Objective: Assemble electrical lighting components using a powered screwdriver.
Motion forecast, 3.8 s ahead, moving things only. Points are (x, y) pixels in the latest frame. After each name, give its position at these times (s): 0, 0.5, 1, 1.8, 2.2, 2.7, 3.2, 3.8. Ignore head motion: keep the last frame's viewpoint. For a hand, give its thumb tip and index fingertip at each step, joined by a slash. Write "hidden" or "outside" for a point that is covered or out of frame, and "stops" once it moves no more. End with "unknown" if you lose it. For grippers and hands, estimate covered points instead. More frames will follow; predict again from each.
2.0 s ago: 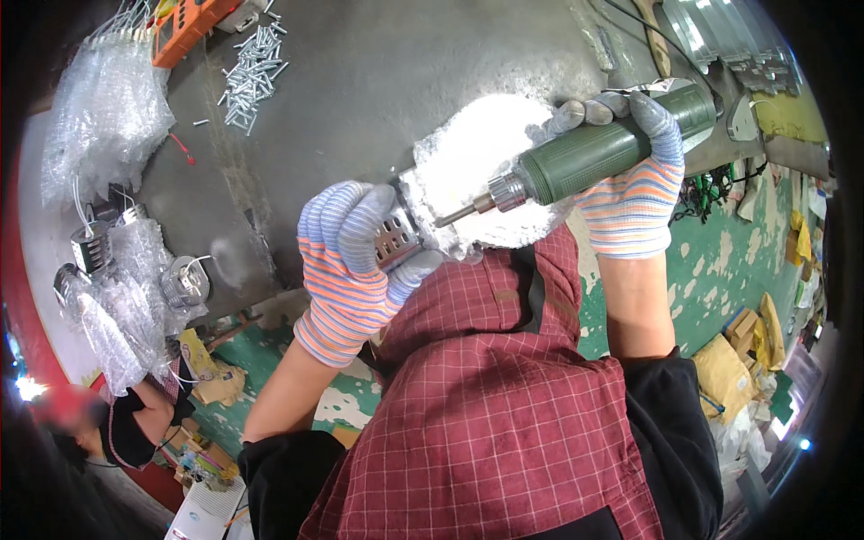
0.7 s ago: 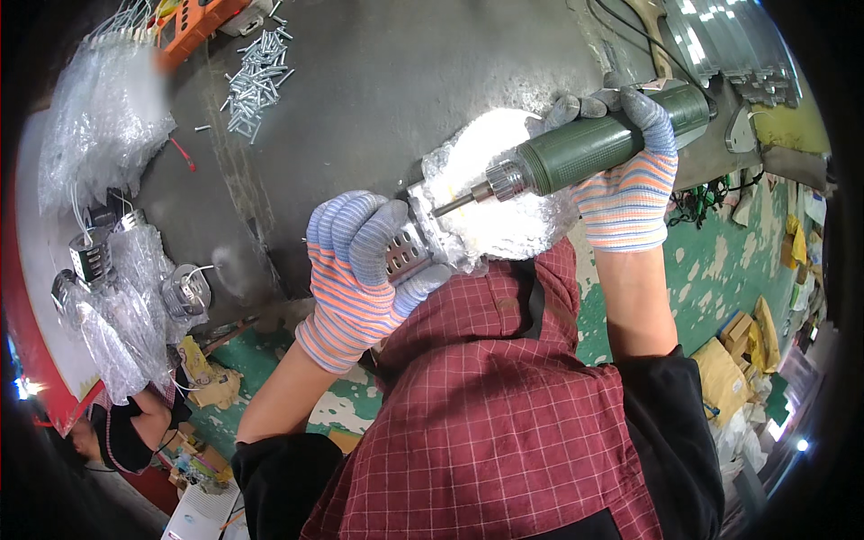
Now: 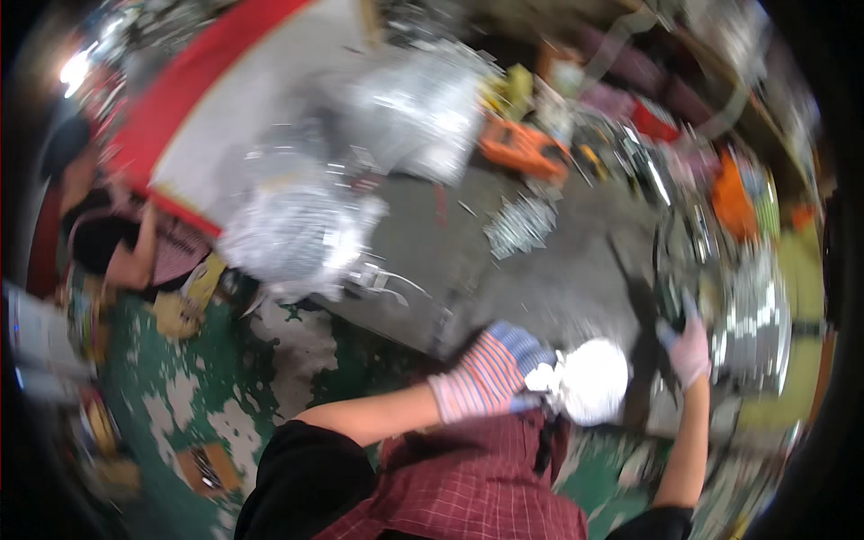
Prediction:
bubble-wrapped round lamp: (586, 382) (593, 372) (508, 335) (283, 217) (285, 221) (287, 221) (284, 230) (299, 222)
left hand: (538, 399)/(551, 353) (552, 389)/(579, 341) (450, 393)/(432, 319) (239, 182)/(247, 176) (245, 180)/(253, 172) (241, 189)/(246, 176) (236, 216)/(233, 200) (247, 177)/(242, 163)
right hand: (667, 329)/(687, 292) (577, 391)/(574, 324) (546, 304)/(554, 239) (328, 206)/(329, 212) (332, 221)/(330, 212) (351, 231)/(345, 208) (349, 273)/(356, 236) (316, 320)/(350, 270)

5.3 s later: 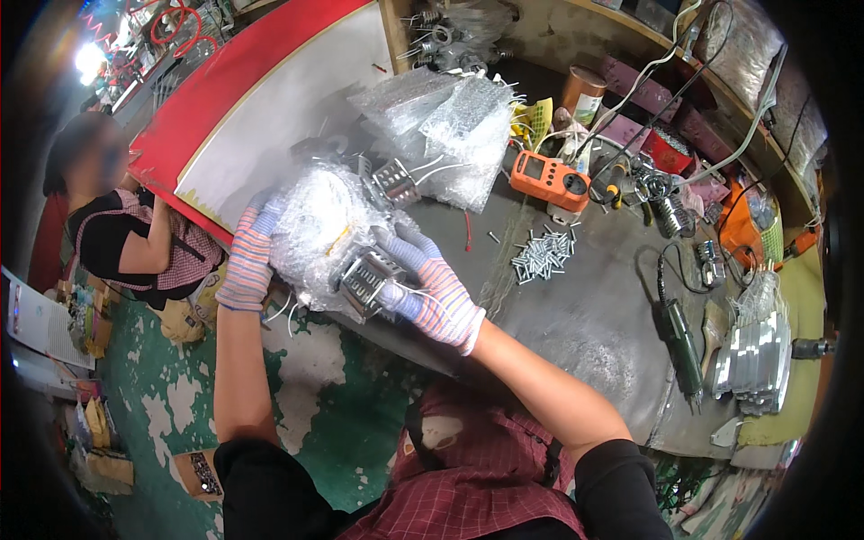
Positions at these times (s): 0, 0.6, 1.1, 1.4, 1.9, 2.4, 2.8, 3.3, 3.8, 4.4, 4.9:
bubble-wrapped round lamp: (328, 232) (322, 234) (348, 232) stops
bubble-wrapped round lamp: hidden hidden hidden hidden (759, 288) (776, 267) (712, 266) (578, 305) (518, 347) (501, 345) (507, 342)
left hand: (275, 201)/(283, 187) (263, 202)/(267, 190) (478, 400)/(480, 381) (555, 391)/(561, 373) (543, 397)/(555, 387) (557, 392)/(567, 379) (602, 376)/(614, 338) (555, 321)/(554, 267) (536, 381)/(561, 329) (516, 391)/(535, 386) (510, 391)/(524, 389)
right hand: (373, 299)/(377, 233) (385, 331)/(402, 239) (527, 363)/(533, 314) (714, 338)/(716, 315) (761, 278)/(769, 273) (770, 260)/(782, 246) (712, 251)/(733, 210) (599, 333)/(617, 291) (541, 426)/(539, 405) (565, 381)/(573, 360) (568, 377)/(574, 365)

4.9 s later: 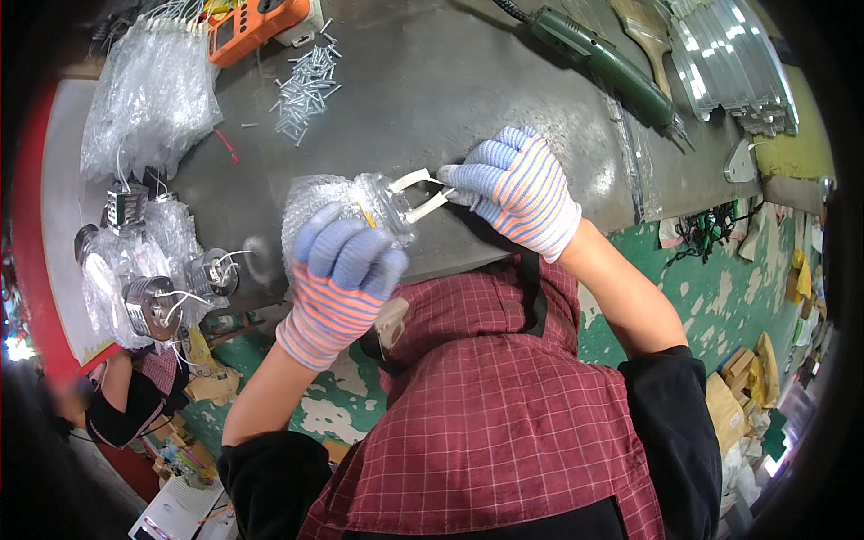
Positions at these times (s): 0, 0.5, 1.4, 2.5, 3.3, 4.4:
bubble-wrapped round lamp: (335, 219) (332, 223) (329, 238) (339, 226) (329, 227) (312, 237)
perforated chrome lamp base: outside outside outside (558, 153) (476, 175) (416, 202)
left hand: (389, 265)/(394, 259) (396, 240)/(406, 228) (446, 226)/(446, 200) (477, 190)/(476, 179) (419, 243)/(385, 180) (443, 238)/(407, 162)
right hand: (455, 199)/(449, 180) (451, 201)/(449, 179) (515, 195)/(504, 180) (557, 189)/(556, 117) (483, 206)/(467, 134) (465, 213)/(462, 183)

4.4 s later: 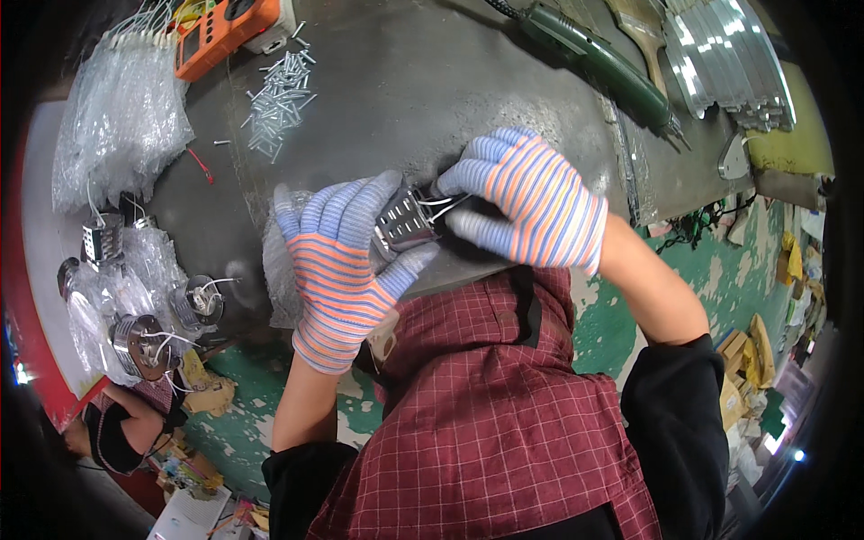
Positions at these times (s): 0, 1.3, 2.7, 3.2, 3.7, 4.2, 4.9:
bubble-wrapped round lamp: (294, 263) (323, 278) (476, 161) (471, 160) (475, 215) (480, 234) (466, 167)
perforated chrome lamp base: (402, 220) (400, 230) (389, 250) (404, 241) (389, 253) (391, 265) (395, 257)
small silver screw: hidden hidden hidden hidden hidden (317, 198) (414, 244)
left hand: (432, 254)/(390, 177) (385, 248)/(422, 177) (405, 275)/(390, 192) (428, 255)/(408, 187) (440, 284)/(416, 208) (431, 275)/(412, 211) (430, 277)/(387, 204)
right hand: (454, 228)/(450, 196) (453, 241)/(435, 202) (435, 245)/(447, 205) (480, 197)/(475, 171) (368, 120)/(357, 107) (337, 203)/(333, 183) (437, 244)/(433, 226)

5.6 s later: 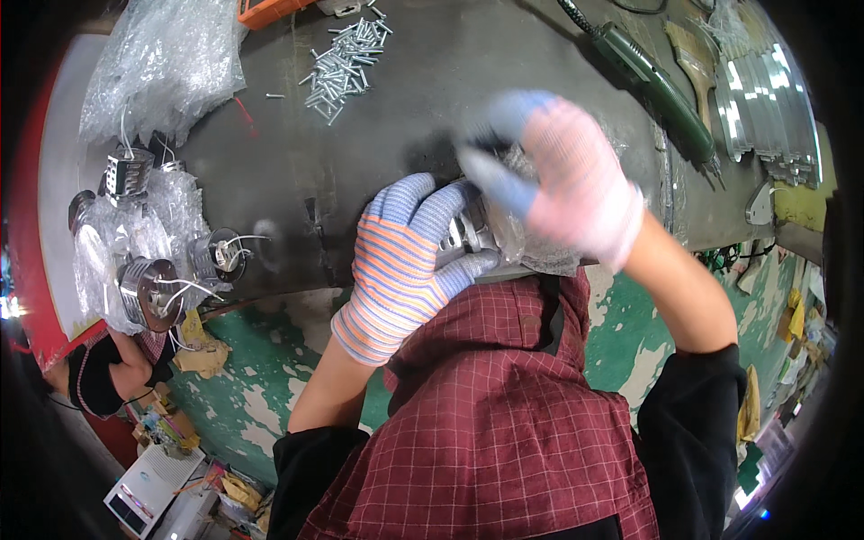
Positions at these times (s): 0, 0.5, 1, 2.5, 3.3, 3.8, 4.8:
green electric screwdriver: (657, 94) (657, 94) (657, 94) (650, 82) (642, 202) (640, 198) (621, 185)
bubble-wrapped round lamp: (529, 229) (531, 223) (538, 172) (538, 196) (537, 186) (534, 187) (531, 191)
perforated chrome lamp base: (456, 234) (461, 230) (447, 232) (445, 227) (447, 232) (446, 236) (428, 236)
small silver screw: hidden (361, 57) (476, 203) hidden hidden hidden hidden
left hand: (479, 263)/(467, 188) (487, 256)/(476, 186) (483, 263)/(460, 180) (477, 255)/(465, 182) (490, 253)/(476, 191) (487, 253)/(478, 194) (460, 264)/(430, 183)
right hand: (468, 165)/(469, 150) (400, 78)/(394, 60) (488, 227)/(488, 209) (658, 112)/(658, 50) (715, 175)/(699, 153) (712, 173)/(697, 150) (679, 146)/(666, 137)

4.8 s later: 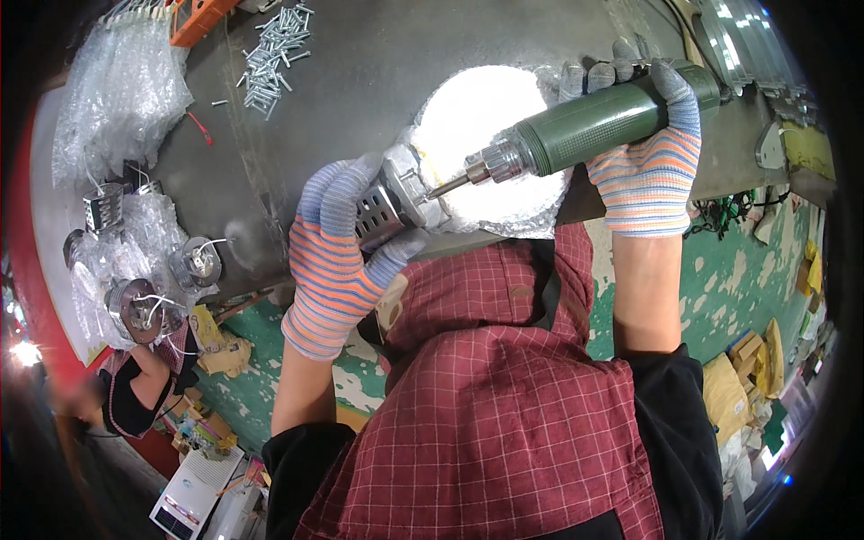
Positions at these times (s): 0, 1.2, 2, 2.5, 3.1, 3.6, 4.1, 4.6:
green electric screwdriver: (594, 126) (588, 125) (592, 107) (592, 105) (591, 112) (588, 99) (632, 14) (642, 26)
bubble-wrapped round lamp: (486, 148) (481, 149) (491, 157) (490, 155) (490, 159) (488, 154) (498, 151) (448, 126)
left hand: (421, 240)/(370, 160) (424, 238)/(376, 165) (424, 241)/(377, 167) (427, 244)/(377, 168) (427, 248)/(380, 168) (430, 242)/(384, 164) (418, 235)/(413, 159) (332, 180)/(396, 192)
right hand: (657, 72)/(640, 64) (635, 72)/(623, 62) (658, 58)/(636, 38) (645, 51)/(629, 39) (651, 57)/(630, 42) (637, 47)/(619, 36) (624, 27)/outside (451, 213)/(433, 154)

